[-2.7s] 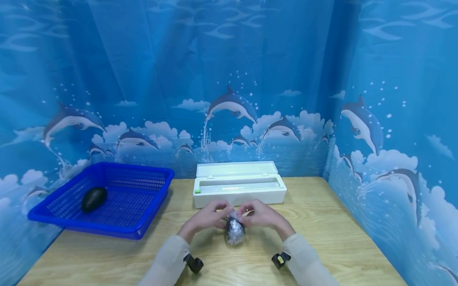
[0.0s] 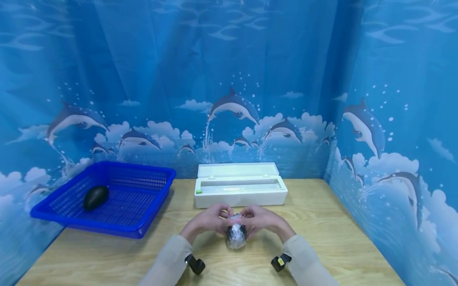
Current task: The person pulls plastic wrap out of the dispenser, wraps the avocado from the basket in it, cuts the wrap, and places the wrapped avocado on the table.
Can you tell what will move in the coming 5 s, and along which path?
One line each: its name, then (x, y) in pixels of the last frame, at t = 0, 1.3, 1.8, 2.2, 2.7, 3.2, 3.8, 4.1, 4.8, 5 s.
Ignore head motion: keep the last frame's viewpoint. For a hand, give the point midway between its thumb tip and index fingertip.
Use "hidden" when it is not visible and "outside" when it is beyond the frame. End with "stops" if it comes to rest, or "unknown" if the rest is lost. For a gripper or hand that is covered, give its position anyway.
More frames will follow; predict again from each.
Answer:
avocado in plastic wrap: (236, 234) (239, 211) (232, 209) (237, 209) (238, 209) (238, 210) (239, 211) (245, 210) (284, 208) (295, 210)
left hand: (234, 221) (231, 202) (232, 202) (234, 203) (235, 200) (236, 201) (237, 201) (243, 201) (281, 203) (292, 204)
right hand: (236, 220) (236, 209) (236, 203) (238, 199) (238, 198) (238, 200) (239, 200) (246, 199) (285, 200) (297, 201)

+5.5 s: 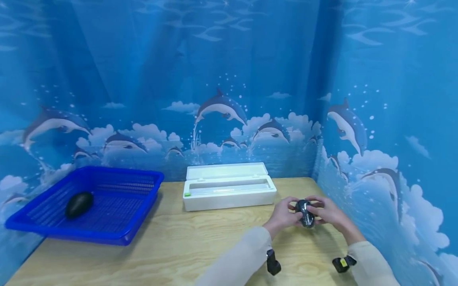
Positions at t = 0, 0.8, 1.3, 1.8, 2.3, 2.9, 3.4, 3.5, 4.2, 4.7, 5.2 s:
avocado in plastic wrap: (305, 213) (312, 214) (310, 212) (305, 212) (315, 213) (317, 214) (317, 211) (317, 211) (307, 216) stops
left hand: (301, 209) (311, 212) (311, 211) (307, 211) (313, 213) (314, 212) (309, 212) (309, 212) (305, 212) (287, 209) (259, 194)
right hand: (306, 204) (313, 205) (314, 205) (312, 205) (316, 205) (317, 206) (316, 202) (316, 202) (314, 197) (300, 186) (275, 186)

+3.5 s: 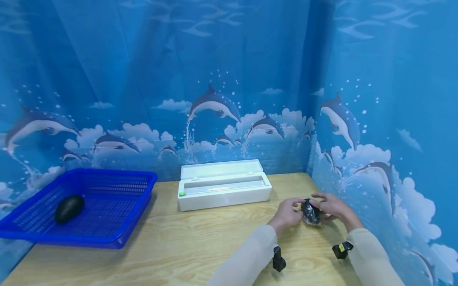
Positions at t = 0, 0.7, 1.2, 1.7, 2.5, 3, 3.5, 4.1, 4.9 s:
avocado in plastic wrap: (311, 212) (301, 218) (301, 218) (301, 218) (274, 214) (294, 211) (311, 212) (316, 212) (316, 207)
left hand: (304, 208) (300, 208) (282, 206) (255, 192) (254, 195) (251, 193) (248, 193) (238, 186) (209, 181)
right hand: (311, 198) (309, 193) (294, 183) (270, 183) (272, 203) (289, 201) (301, 201) (302, 199) (259, 181)

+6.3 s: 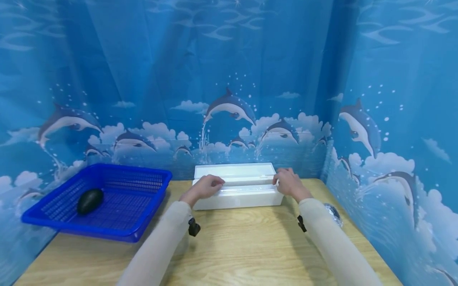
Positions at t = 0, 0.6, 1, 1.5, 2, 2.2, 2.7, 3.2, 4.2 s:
right hand: (276, 186) (277, 186) (279, 188) (274, 186) (271, 188) (275, 186) (277, 187) (270, 186) (270, 179)

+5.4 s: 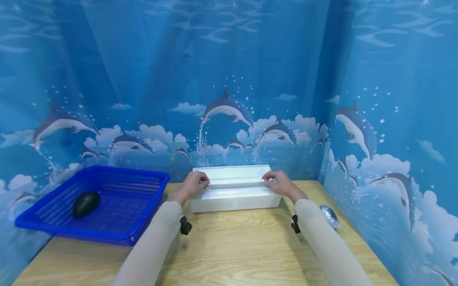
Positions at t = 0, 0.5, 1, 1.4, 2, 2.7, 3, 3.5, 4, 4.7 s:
clear plastic wrap sheet: (237, 188) (237, 187) (237, 186) (237, 184) (237, 181) (237, 179) (237, 178) (238, 176) (239, 173) (238, 168)
left hand: (208, 183) (206, 184) (207, 180) (207, 178) (206, 174) (206, 171) (206, 169) (205, 167) (205, 163) (203, 155)
right hand: (263, 181) (265, 181) (268, 179) (268, 178) (270, 177) (272, 173) (271, 169) (274, 166) (277, 162) (279, 152)

